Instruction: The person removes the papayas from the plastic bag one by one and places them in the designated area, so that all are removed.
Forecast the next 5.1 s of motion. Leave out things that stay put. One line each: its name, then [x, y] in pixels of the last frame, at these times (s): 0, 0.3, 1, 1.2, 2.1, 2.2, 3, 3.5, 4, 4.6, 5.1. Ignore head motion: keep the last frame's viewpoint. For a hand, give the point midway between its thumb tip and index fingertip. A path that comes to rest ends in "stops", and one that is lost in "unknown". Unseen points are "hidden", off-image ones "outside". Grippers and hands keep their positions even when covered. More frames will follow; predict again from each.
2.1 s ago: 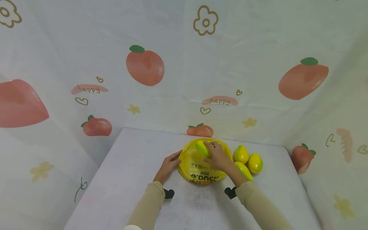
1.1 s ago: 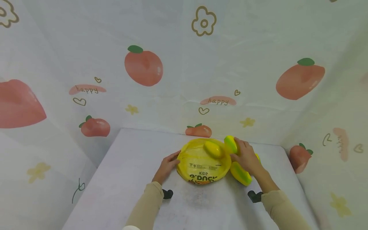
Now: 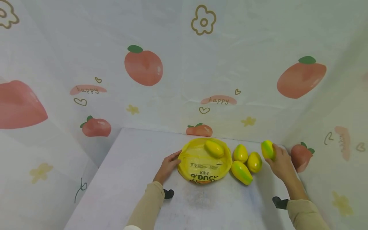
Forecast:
yellow-green papaya: [268, 150] [271, 156] [270, 164] [268, 165] stops
right hand: [271, 153] [274, 158] [274, 166] [272, 167] [270, 166] [270, 164] [250, 151] [233, 150] [222, 151] [211, 152] [204, 153]

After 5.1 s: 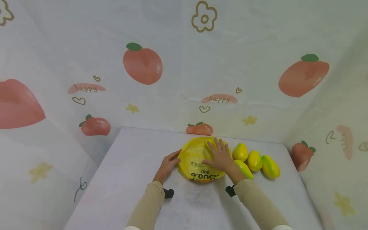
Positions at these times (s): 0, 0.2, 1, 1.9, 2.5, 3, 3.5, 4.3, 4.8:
yellow-green papaya: [210, 145] [210, 145] [206, 150] [205, 155] [203, 152] [217, 149] [234, 149] [258, 157] [267, 169]
right hand: [204, 152] [203, 153] [202, 153] [205, 156] [204, 152] [217, 150] [235, 152] [261, 160] [270, 172]

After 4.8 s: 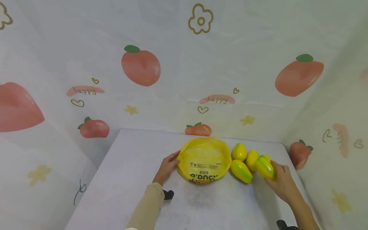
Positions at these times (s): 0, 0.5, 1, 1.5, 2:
yellow-green papaya: [265, 168] [263, 174] [261, 178] [260, 179] [260, 181]
right hand: [268, 171] [266, 177] [265, 181] stops

